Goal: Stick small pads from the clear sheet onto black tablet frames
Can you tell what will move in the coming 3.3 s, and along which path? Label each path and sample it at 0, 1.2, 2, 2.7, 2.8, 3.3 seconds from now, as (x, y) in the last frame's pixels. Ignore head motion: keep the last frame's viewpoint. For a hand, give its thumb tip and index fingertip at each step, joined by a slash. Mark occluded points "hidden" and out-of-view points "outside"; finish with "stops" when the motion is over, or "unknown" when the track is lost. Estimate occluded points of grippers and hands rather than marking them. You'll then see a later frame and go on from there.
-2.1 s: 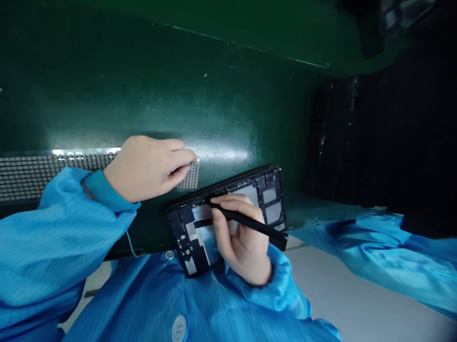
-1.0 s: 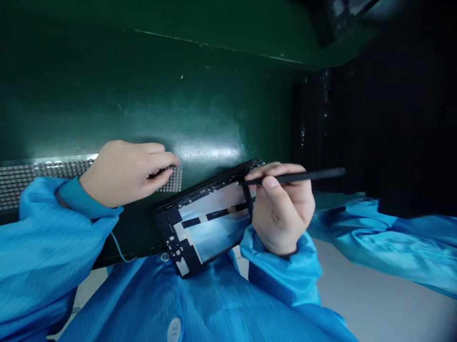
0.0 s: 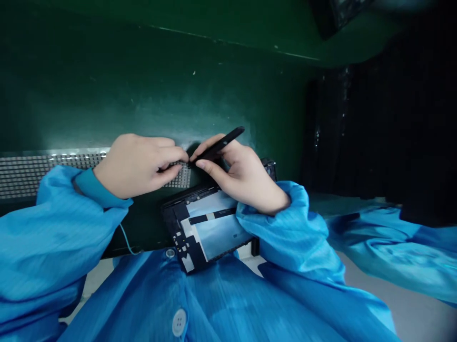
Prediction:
black tweezers: (217, 145) (294, 185) (219, 152) (330, 247) (323, 245) (307, 255)
black tablet frame: (218, 216) (218, 216) (218, 216) (244, 216) (243, 214) (238, 209)
left hand: (177, 161)/(182, 161) (177, 157)/(180, 156) (178, 162)/(181, 162) (215, 234)/(189, 182) (216, 232)/(191, 181) (213, 229)/(192, 182)
right hand: (195, 160)/(194, 155) (259, 181)/(264, 179) (192, 166)/(193, 161) (299, 239)/(305, 238) (293, 237)/(302, 236) (279, 238)/(293, 240)

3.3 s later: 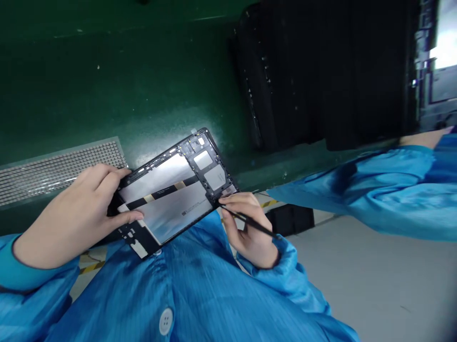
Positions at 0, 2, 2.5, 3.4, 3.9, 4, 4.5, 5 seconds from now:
black tweezers: (247, 219) hidden (229, 249) (123, 129) (121, 130) (113, 126) (139, 203) (132, 148)
black tablet frame: (174, 190) outside outside hidden hidden hidden hidden hidden
black tablet frame: hidden outside (153, 213) (142, 209) stops
left hand: (143, 212)/(134, 175) (83, 152)/(97, 159) (116, 217)/(136, 194) (113, 154)/(121, 156) (112, 153)/(120, 155) (111, 153)/(120, 156) (115, 159)/(126, 159) (117, 165)/(126, 165)
right hand: (226, 210)/(227, 207) outside (223, 221)/(211, 259) (113, 150)/(113, 145) (111, 149)/(112, 145) (107, 148)/(109, 143) (128, 204)/(119, 201) (121, 161)/(119, 158)

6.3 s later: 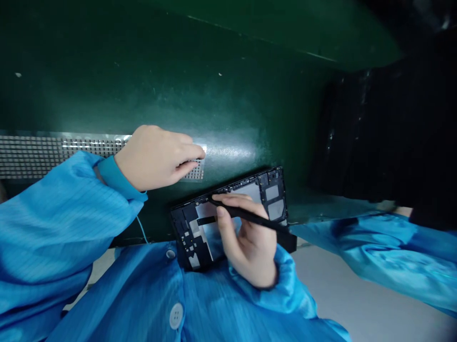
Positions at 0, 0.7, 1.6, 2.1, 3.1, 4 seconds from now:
black tweezers: (251, 217) (238, 161) (300, 194) (237, 163) (304, 193) (236, 167)
right hand: (221, 207)/(222, 199) (210, 168)/(206, 166) (259, 187)/(263, 176) (214, 173)/(206, 169) (268, 186)/(271, 179) (212, 175)/(205, 174)

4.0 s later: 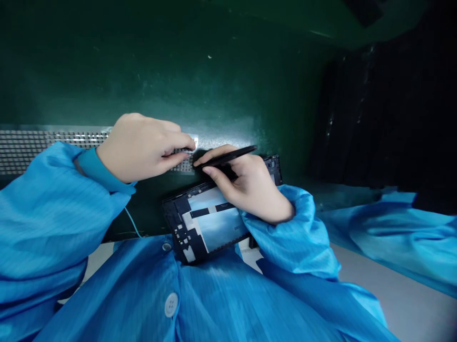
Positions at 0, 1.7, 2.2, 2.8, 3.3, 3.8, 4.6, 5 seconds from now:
black tweezers: (227, 157) hidden hidden hidden (419, 266) (241, 104) (245, 110) (236, 213)
black tablet frame: (220, 211) (260, 214) outside outside outside outside hidden hidden
black tablet frame: hidden outside outside outside (233, 213) (219, 213) stops
right hand: (203, 166)/(195, 166) (254, 249)/(264, 217) outside outside outside/(370, 256) (210, 122)/(209, 115) (217, 133)/(217, 126) (208, 209)/(210, 204)

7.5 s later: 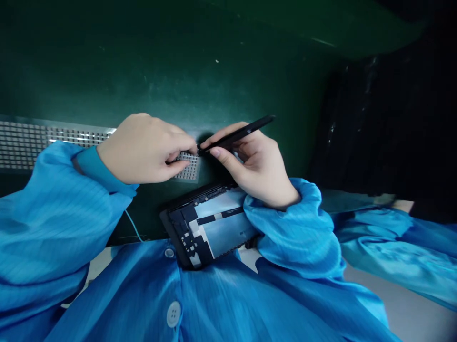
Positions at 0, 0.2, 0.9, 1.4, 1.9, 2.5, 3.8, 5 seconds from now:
black tweezers: (238, 134) (245, 132) (300, 190) (235, 137) (251, 135) (313, 188) (346, 194) hidden
black tablet frame: (218, 219) (218, 219) (218, 219) (218, 219) (218, 219) (218, 219) (218, 219) (235, 217)
left hand: (185, 156)/(188, 156) (184, 156)/(187, 154) (192, 150)/(187, 150) (184, 155)/(185, 154) (183, 154)/(186, 151) (193, 148)/(186, 149) (207, 165)/(188, 159) (239, 220)/(214, 198)
right hand: (206, 151)/(205, 144) (213, 152)/(214, 146) (264, 185)/(270, 179) (206, 151)/(205, 143) (221, 154)/(218, 147) (274, 177)/(277, 175) (314, 195)/(303, 188) (249, 257)/(253, 243)

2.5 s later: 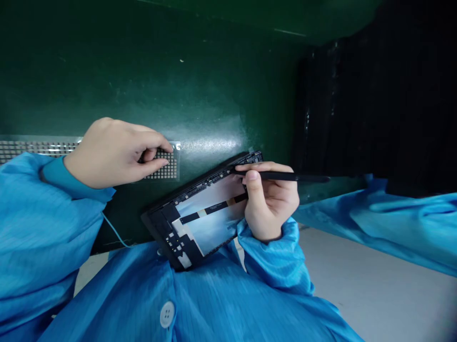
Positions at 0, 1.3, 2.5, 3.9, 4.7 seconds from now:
black tweezers: (281, 177) (306, 179) hidden hidden (199, 123)
black tablet frame: (207, 209) (207, 209) (223, 213) outside outside
black tablet frame: hidden hidden hidden (208, 70) (194, 218)
left hand: (165, 150)/(164, 152) (177, 165)/(165, 160) (217, 215)/(196, 196) (201, 68)/(193, 68) (157, 149)/(166, 150)
right hand: (246, 170)/(248, 167) (277, 183)/(270, 177) (237, 252)/(240, 237) (265, 188)/(249, 211) (176, 140)/(177, 137)

